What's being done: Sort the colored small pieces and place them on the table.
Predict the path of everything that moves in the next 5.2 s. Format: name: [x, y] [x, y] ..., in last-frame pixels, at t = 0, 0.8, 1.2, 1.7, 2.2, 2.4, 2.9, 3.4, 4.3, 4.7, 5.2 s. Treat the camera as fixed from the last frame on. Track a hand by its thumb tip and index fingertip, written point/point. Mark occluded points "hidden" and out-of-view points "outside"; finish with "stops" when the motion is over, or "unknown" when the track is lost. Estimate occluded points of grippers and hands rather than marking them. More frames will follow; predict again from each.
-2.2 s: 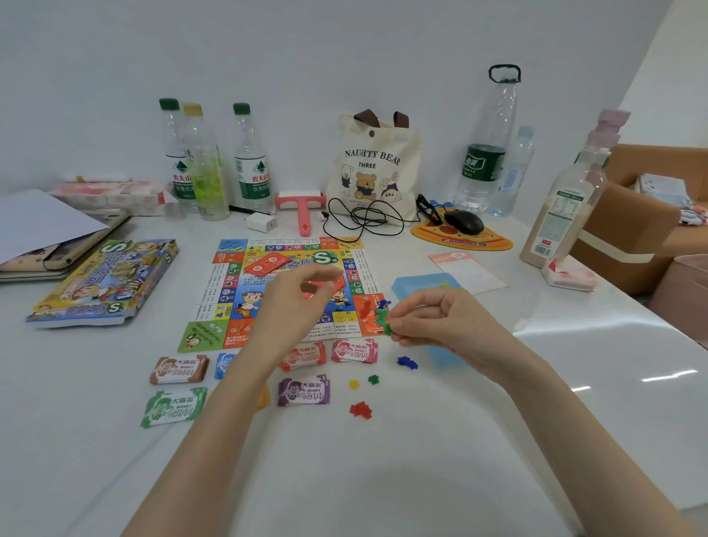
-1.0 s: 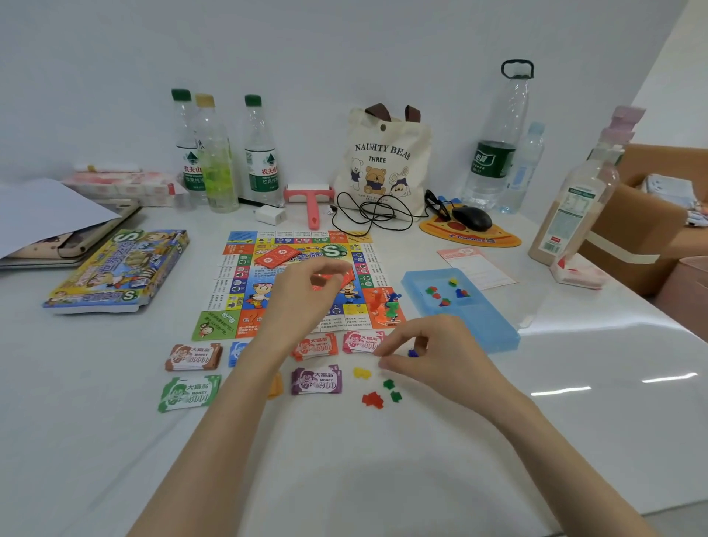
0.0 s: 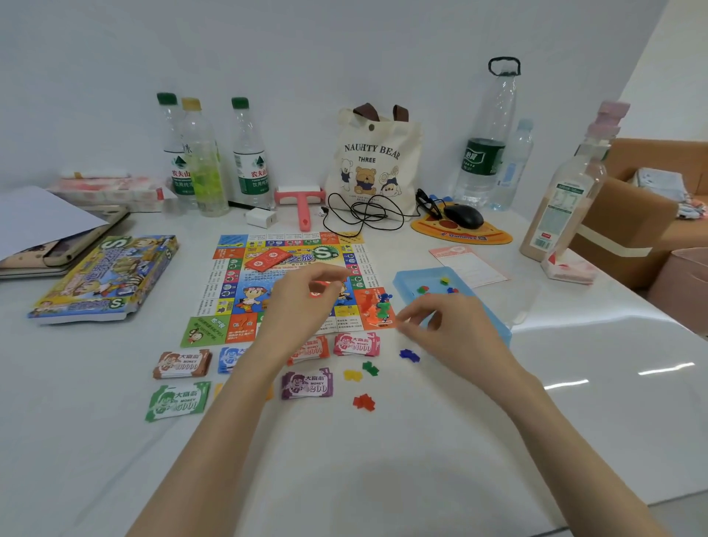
small green game piece: hidden hidden hidden hidden hidden hidden [381, 333] [373, 367] stops
right hand: [396, 323]/[395, 320] [424, 291]/[421, 293] [420, 297]/[408, 289] [421, 296]/[416, 297] [426, 292]/[423, 297] [425, 293]/[418, 288] [384, 329]/[377, 324] [379, 358]/[362, 360] [367, 371]/[364, 358] [363, 370]/[363, 362] [399, 321]/[393, 321]

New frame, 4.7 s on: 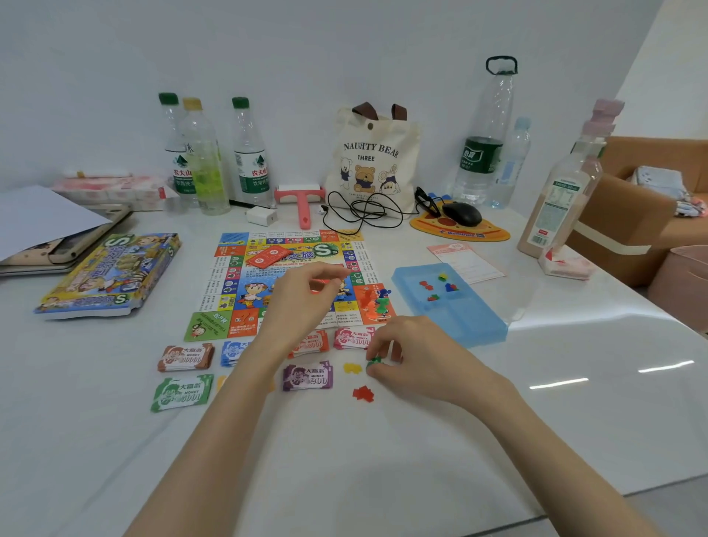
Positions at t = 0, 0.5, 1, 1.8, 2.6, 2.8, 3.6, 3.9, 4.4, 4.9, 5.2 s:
blue plastic tray: [448, 304] [448, 304] [443, 305] [453, 307] [463, 306] [471, 295] [470, 277] [468, 278] [472, 274] [447, 247] [433, 251]
left hand: [338, 275]/[351, 268] [343, 274]/[357, 264] [351, 272]/[366, 261] [366, 281]/[380, 271] [390, 264]/[406, 253] [390, 265]/[406, 254] [384, 272]/[399, 259] [384, 274]/[399, 262] [380, 277]/[395, 266] [373, 253]/[390, 241] [371, 233]/[386, 223]
right hand: [362, 363]/[362, 356] [397, 315]/[392, 315] [424, 304]/[425, 308] [443, 312]/[446, 302] [470, 266]/[466, 267] [471, 248]/[463, 246] [447, 245]/[444, 230] [451, 259]/[446, 238] [452, 276]/[447, 244] [434, 207]/[427, 201] [423, 206]/[419, 212]

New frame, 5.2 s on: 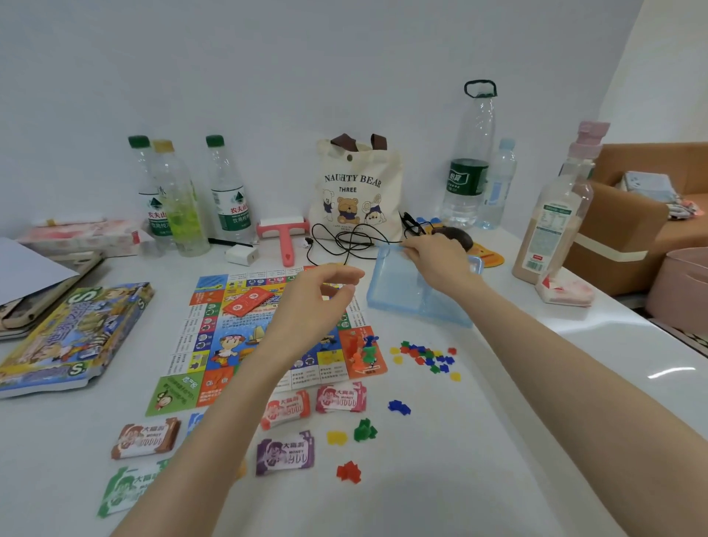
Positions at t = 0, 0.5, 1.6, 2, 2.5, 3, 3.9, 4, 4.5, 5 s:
blue plastic tray: [423, 286] [421, 299] [428, 301] stops
small yellow game piece: [397, 360] [397, 360] [397, 360] [397, 360] [397, 360] [397, 360] [377, 415] [371, 419] [339, 445] [339, 445]
small yellow game piece: [394, 351] [394, 351] [394, 351] [394, 351] [394, 351] [394, 351] [386, 391] stops
left hand: [350, 280]/[367, 269] [353, 281]/[369, 268] [409, 372]/[406, 366] [387, 380]/[401, 351] [367, 390]/[394, 374] [336, 401]/[381, 378] [329, 414]/[375, 402] [321, 416]/[366, 408] [294, 428]/[338, 405] [285, 414]/[331, 399]
right hand: [409, 239]/[405, 244] [411, 261]/[403, 259] [473, 363]/[431, 355] [473, 361]/[427, 353] [463, 353]/[430, 341] [432, 348]/[398, 333] [417, 369]/[378, 376] [420, 369]/[377, 375] [397, 414]/[356, 415] [384, 408]/[342, 408]

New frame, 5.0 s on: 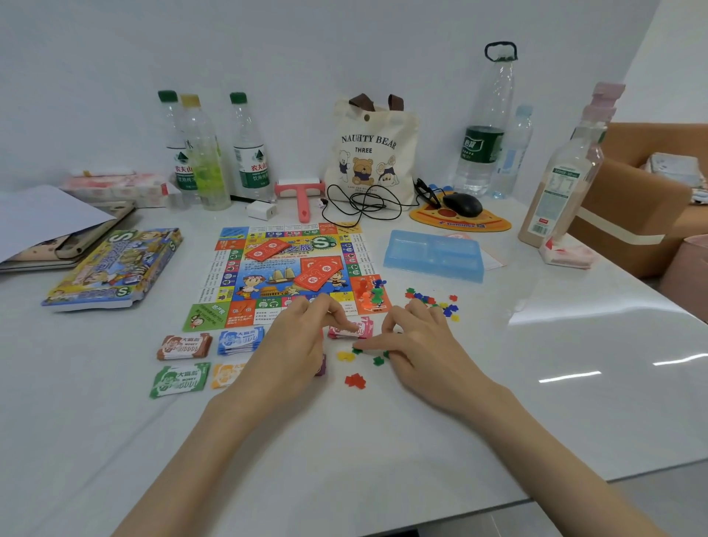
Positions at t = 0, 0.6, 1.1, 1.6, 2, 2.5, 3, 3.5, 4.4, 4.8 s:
small yellow game piece: [388, 330] [388, 330] [385, 333] [351, 354] [351, 354] [351, 354] [351, 354] [351, 354] hidden hidden
small green game piece: [410, 291] [410, 291] [410, 291] [410, 291] [410, 291] [401, 288] [395, 324] [385, 354] stops
left hand: [302, 335]/[342, 322] [332, 347]/[368, 334] [300, 350]/[341, 338] [305, 330]/[337, 324] [369, 294]/[390, 293] [354, 292]/[378, 283] [344, 290]/[368, 283] [344, 294]/[369, 287] [357, 299]/[381, 295] [364, 305]/[389, 300]
right hand: [388, 336]/[351, 335] [423, 328]/[395, 341] [416, 326]/[387, 322] [421, 325]/[374, 322] [456, 292]/[429, 285] [431, 287]/[398, 276] [422, 305]/[388, 311] [433, 316]/[389, 325] [457, 314]/[422, 313] [466, 305]/[440, 293]

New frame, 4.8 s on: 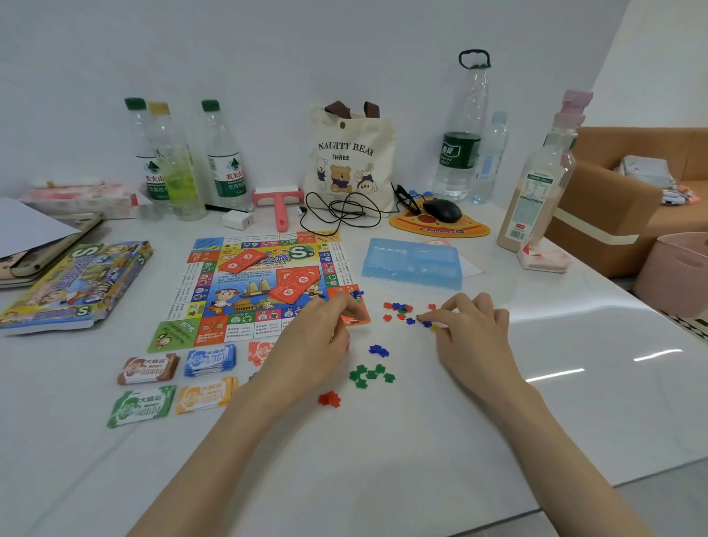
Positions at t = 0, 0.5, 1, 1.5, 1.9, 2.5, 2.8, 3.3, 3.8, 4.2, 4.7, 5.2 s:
small green game piece: [418, 323] [414, 336] [387, 377] stops
small green game piece: hidden hidden hidden hidden hidden [398, 336] [392, 369] stops
small blue game piece: [410, 321] [410, 321] [410, 321] [410, 321] [410, 321] [410, 321] [410, 321] [399, 336] [393, 347] stops
small blue game piece: hidden hidden hidden hidden [395, 306] [395, 306] [395, 306] [395, 306] [395, 306] [396, 305] [390, 342] [390, 342]
left hand: [339, 318]/[364, 312] [337, 319]/[365, 313] [337, 316]/[363, 310] [336, 315]/[361, 308] [338, 317]/[365, 312] [337, 314]/[364, 311] [338, 315]/[363, 312] [347, 336]/[368, 344] [345, 339]/[363, 347] [344, 335]/[364, 339] stops
right hand: [444, 315]/[418, 302] [435, 323]/[411, 326] [436, 341]/[392, 355] [427, 312]/[396, 301] [427, 309]/[400, 297] [429, 323]/[390, 325] [436, 347]/[386, 359] [443, 329]/[396, 325] [437, 312]/[399, 288] [437, 309]/[401, 296] [426, 310]/[400, 302] [440, 317]/[407, 313]

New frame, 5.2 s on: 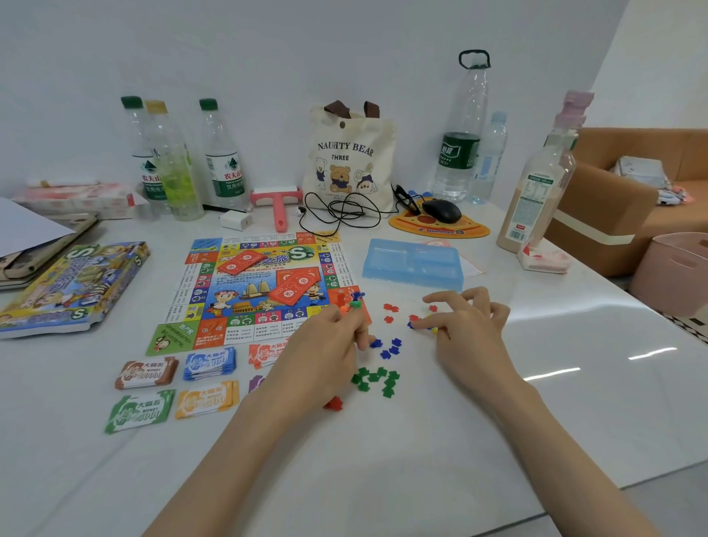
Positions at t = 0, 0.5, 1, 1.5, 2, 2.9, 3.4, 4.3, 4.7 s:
small blue game piece: [410, 324] [393, 336] stops
small blue game piece: hidden hidden hidden hidden [420, 333] [420, 333] [420, 333] [403, 344] [400, 345]
small blue game piece: hidden hidden hidden hidden [435, 321] [437, 320] [430, 327] [400, 338] [397, 336]
left hand: [348, 334]/[363, 344] [351, 339]/[364, 349] [358, 345]/[375, 360] [345, 337]/[361, 354] [350, 339]/[374, 348] [350, 335]/[381, 330] [350, 335]/[380, 330] [352, 340]/[385, 347] [358, 342]/[389, 341]
right hand: [442, 319]/[409, 315] [437, 327]/[393, 331] [441, 329]/[391, 343] [439, 325]/[389, 323] [480, 323]/[438, 307] [473, 325]/[432, 298] [454, 318]/[425, 304] [438, 325]/[401, 328] [435, 334]/[400, 343]

